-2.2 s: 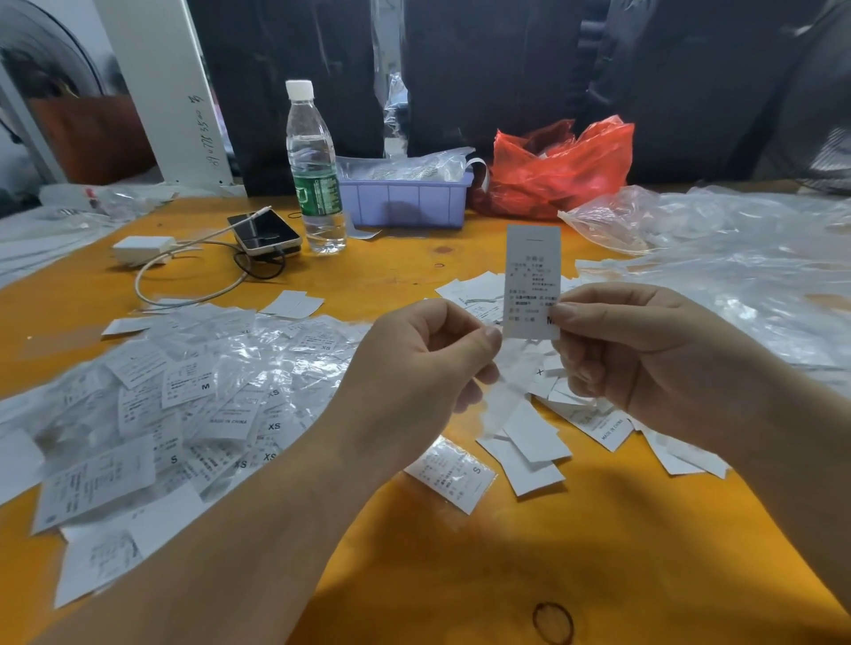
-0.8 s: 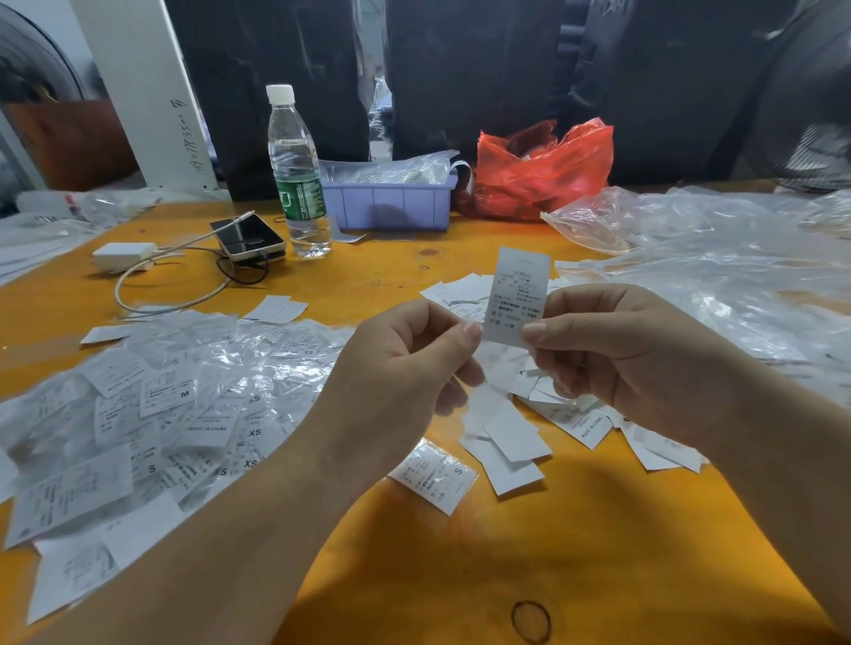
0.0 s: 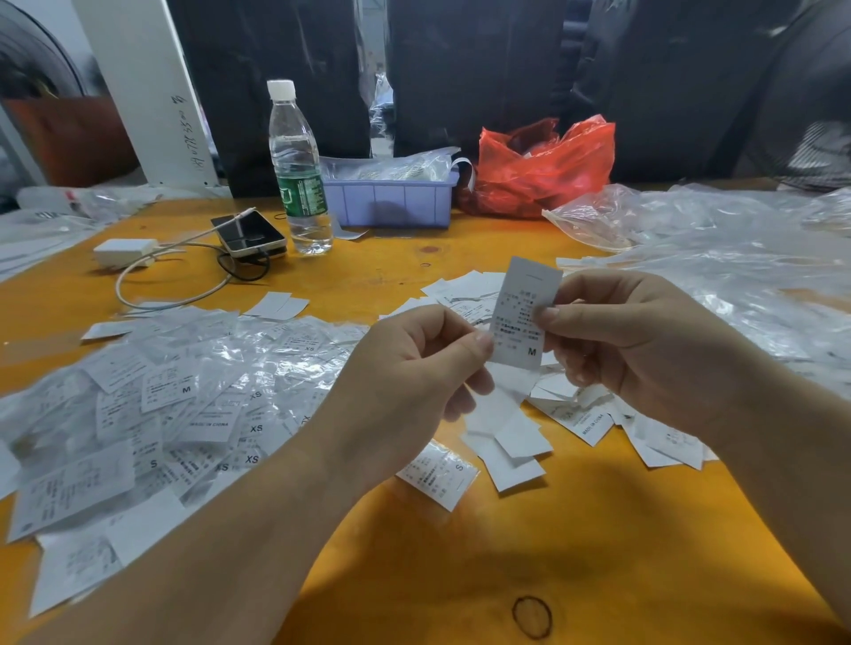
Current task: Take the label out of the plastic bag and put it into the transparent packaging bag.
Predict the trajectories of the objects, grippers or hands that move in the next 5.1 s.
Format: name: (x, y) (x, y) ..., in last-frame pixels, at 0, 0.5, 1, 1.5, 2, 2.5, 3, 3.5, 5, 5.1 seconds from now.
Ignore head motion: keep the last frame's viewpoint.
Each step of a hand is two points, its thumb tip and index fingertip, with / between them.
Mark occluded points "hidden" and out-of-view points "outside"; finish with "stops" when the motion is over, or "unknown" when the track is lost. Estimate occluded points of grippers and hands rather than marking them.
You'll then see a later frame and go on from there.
white paper label marked M: (524, 314) (540, 298) (534, 302) (524, 312) (518, 311) (514, 330) (506, 347) (491, 373) (540, 301) (539, 303)
small transparent packaging bag: (497, 388) (493, 383) (494, 386) (495, 390) (482, 380) (482, 379) (478, 386) (475, 387) (488, 390) (485, 388)
left hand: (485, 334)/(489, 362) (487, 334)/(482, 355) (487, 334)/(482, 355) (491, 338)/(492, 360) (476, 326)/(493, 355) (479, 330)/(489, 358) (482, 337)/(486, 365) (492, 344)/(492, 368) (508, 364)/(494, 361) (504, 357)/(491, 357)
right hand: (540, 324)/(534, 329) (552, 304)/(554, 314) (546, 308)/(545, 321) (535, 315)/(533, 327) (535, 330)/(514, 327) (538, 317)/(530, 326) (535, 331)/(526, 335) (515, 368)/(494, 364) (572, 281)/(559, 293) (570, 280)/(558, 294)

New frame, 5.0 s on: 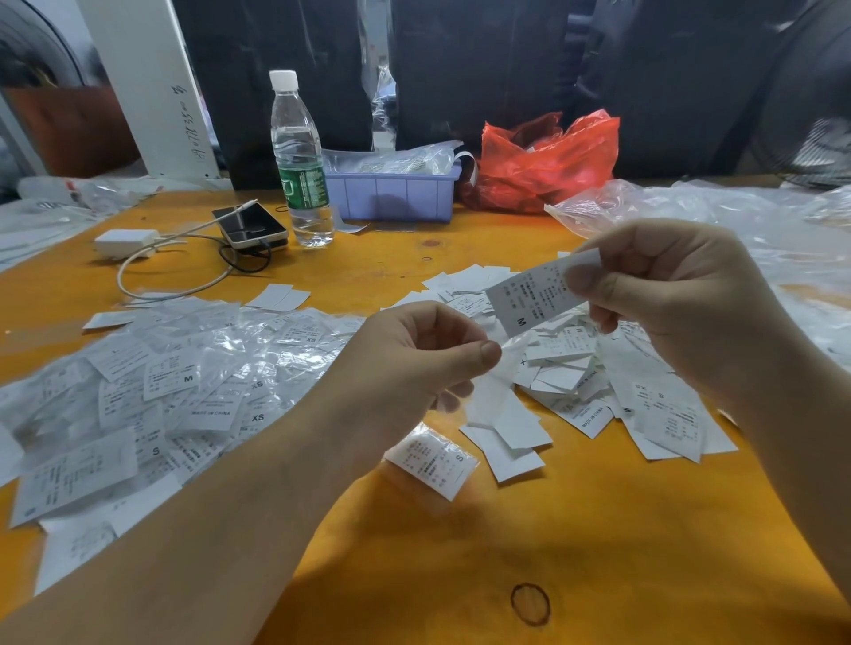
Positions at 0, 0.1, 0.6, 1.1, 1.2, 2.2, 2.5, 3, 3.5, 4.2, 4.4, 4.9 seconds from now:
white paper label marked M: (543, 293) (541, 295) (532, 320) (496, 368) (495, 368) (478, 375) (494, 332) (446, 348) hidden hidden hidden hidden
small transparent packaging bag: (489, 380) (486, 379) (476, 376) (479, 383) (479, 383) (475, 377) (494, 332) (446, 348) hidden hidden hidden hidden
white paper label marked L: (515, 418) (515, 418) (515, 418) (515, 418) (515, 418) (515, 418) (515, 418) (515, 418) (515, 418) (512, 436) (512, 426) (532, 416)
left hand: (509, 355)/(495, 352) (505, 348)/(493, 348) (503, 344)/(490, 346) (509, 355)/(497, 357) (508, 355)/(499, 358) (499, 329)/(490, 357) (486, 361)/(487, 348) (456, 330)/(455, 316) (358, 367)/(353, 312) (541, 445)/(543, 419) (533, 425)/(537, 429) (541, 427)/(545, 433)
right hand: (574, 272)/(562, 285) (572, 272)/(561, 286) (557, 296)/(542, 305) (513, 347)/(504, 354) (512, 336)/(497, 353) (520, 359)/(505, 350) (531, 316)/(539, 306) (532, 319)/(523, 305) (569, 293)/(557, 295) (629, 317)/(610, 328) (671, 319)/(648, 292) (658, 348)/(642, 331)

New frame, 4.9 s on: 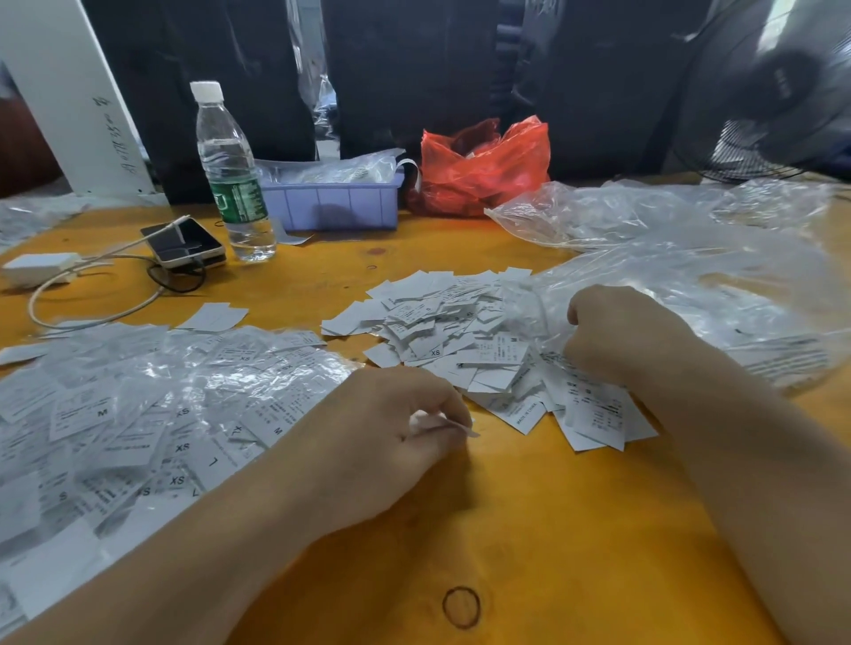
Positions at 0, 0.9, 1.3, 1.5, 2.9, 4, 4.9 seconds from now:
white paper label marked L: (444, 422) (448, 408) (433, 402) (407, 404) (374, 396) (361, 379) (368, 391)
small transparent packaging bag: hidden (550, 283) (457, 311) (436, 332) (421, 348) (412, 334) (422, 354)
left hand: (472, 429)/(476, 434) (460, 408)/(476, 410) (442, 385)/(455, 390) (427, 360)/(438, 366) (418, 343)/(427, 355) (385, 324)/(394, 347) (410, 334)/(403, 356)
right hand: (587, 341)/(574, 326) (590, 285)/(563, 262) (467, 326)/(464, 313) (443, 343)/(440, 337) (430, 338)/(409, 355) (434, 347)/(434, 354) (439, 353)/(429, 347)

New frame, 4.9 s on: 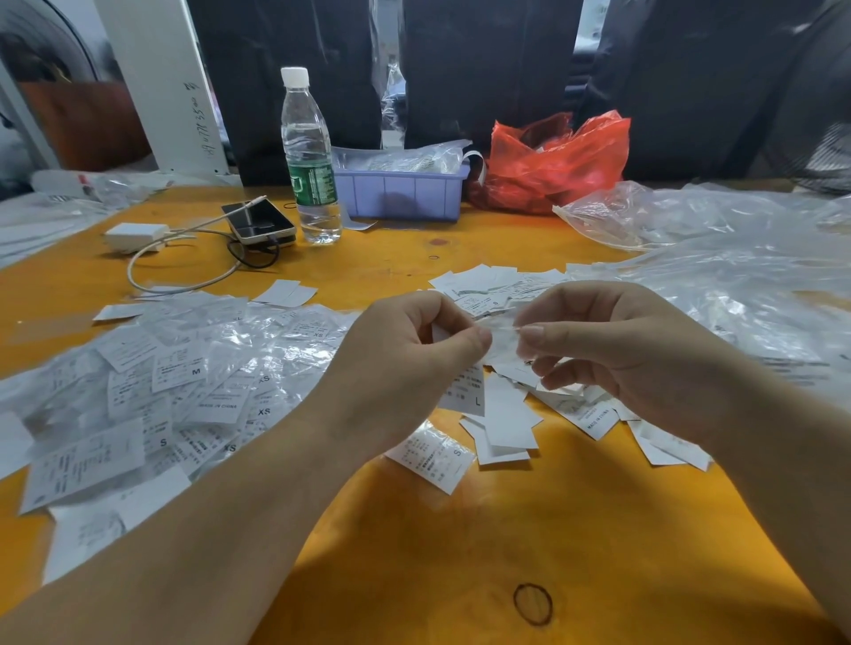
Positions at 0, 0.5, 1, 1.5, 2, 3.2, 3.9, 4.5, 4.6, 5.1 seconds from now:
white paper label marked L: (460, 376) (464, 364) (470, 366) (480, 379) (427, 305) (445, 296) (467, 321) (448, 299) (421, 279) (433, 275)
small transparent packaging bag: (503, 346) (503, 321) (501, 279) (512, 288) (507, 325) (499, 385) (508, 380) (519, 335) (512, 332) (508, 355)
left hand: (491, 325)/(483, 346) (506, 331)/(487, 340) (497, 316)/(486, 333) (513, 347)/(498, 350) (432, 298)/(420, 254) (457, 278)/(437, 248) (483, 318)/(465, 274) (461, 290)/(452, 274) (432, 270)/(422, 254) (438, 266)/(425, 239)
right hand: (525, 347)/(508, 340) (496, 342)/(501, 360) (536, 328)/(485, 326) (540, 315)/(522, 320) (541, 338)/(522, 345) (514, 400)/(502, 408) (519, 368)/(517, 381) (523, 337)/(518, 354) (528, 333)/(524, 349) (509, 364)/(514, 371)

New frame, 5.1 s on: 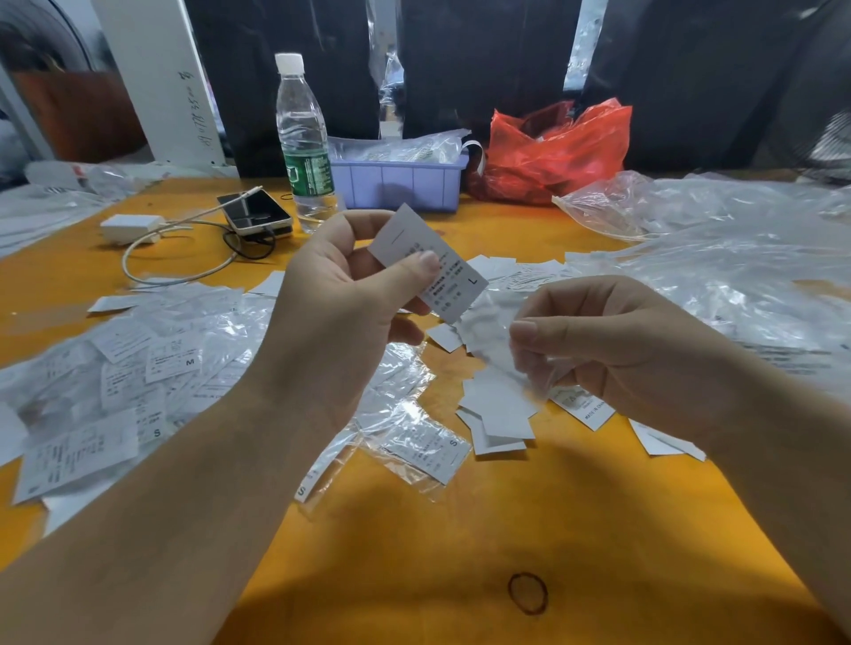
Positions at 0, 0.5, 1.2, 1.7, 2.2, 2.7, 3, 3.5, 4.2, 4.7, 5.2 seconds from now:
white paper label marked L: (428, 263) (435, 267) (449, 280) (452, 279) (447, 281) (458, 284) (461, 288) (461, 295) (461, 298) (459, 324) (460, 322)
small transparent packaging bag: (504, 343) (509, 348) (517, 357) (519, 363) (514, 356) (509, 354) (508, 356) (510, 358) (510, 353) (519, 341) (523, 342)
left hand: (433, 254)/(419, 226) (453, 262)/(424, 216) (461, 280)/(442, 226) (462, 278)/(444, 226) (461, 277)/(448, 258) (476, 283)/(462, 276) (479, 286)/(467, 277) (481, 285)/(464, 279) (469, 289)/(447, 293) (508, 351)/(492, 315) (509, 342)/(484, 306)
right hand: (504, 352)/(510, 359) (524, 348)/(525, 370) (522, 361)/(528, 382) (523, 372)/(531, 394) (518, 362)/(519, 375) (522, 352)/(507, 361) (523, 354)/(505, 362) (520, 348)/(499, 361) (525, 335)/(498, 351) (524, 330)/(498, 341) (520, 334)/(502, 342)

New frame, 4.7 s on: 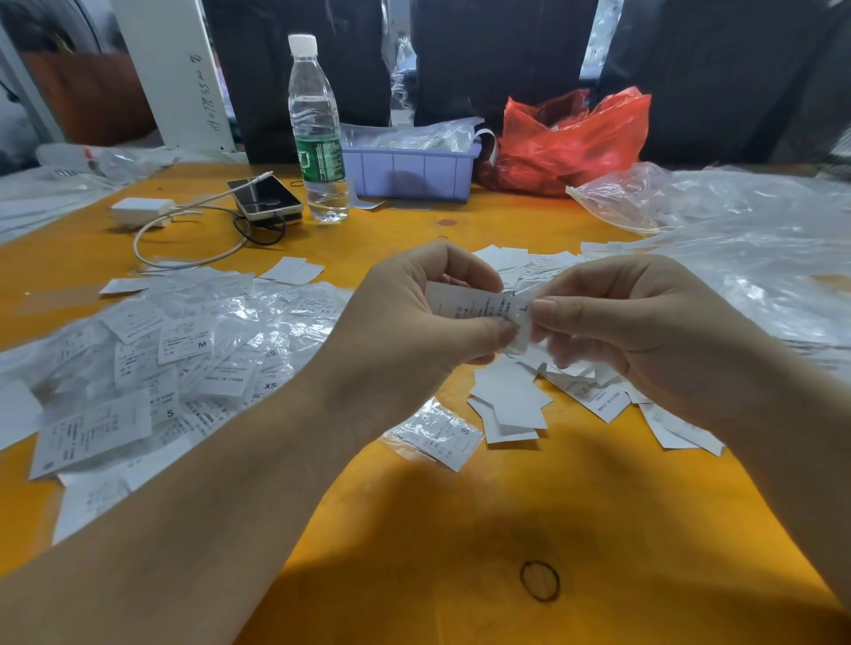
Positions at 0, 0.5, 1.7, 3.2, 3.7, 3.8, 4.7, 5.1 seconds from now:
white paper label marked L: (476, 310) (478, 308) (474, 306) (459, 287) (458, 286) (454, 286) (466, 293) (474, 302)
small transparent packaging bag: (537, 328) (541, 330) (536, 335) (532, 309) (522, 325) (520, 319) (540, 299) (541, 294)
left hand: (525, 338)/(511, 301) (527, 330)/(503, 293) (508, 316)/(494, 290) (482, 271)/(482, 260) (482, 271)/(481, 261) (479, 272)/(479, 258) (492, 280)/(483, 264) (503, 288)/(492, 273)
right hand: (543, 317)/(515, 329) (540, 321)/(519, 329) (523, 349)/(515, 339) (545, 327)/(558, 336) (540, 333)/(540, 343) (541, 330)/(534, 341) (552, 298)/(558, 315) (539, 297)/(560, 312)

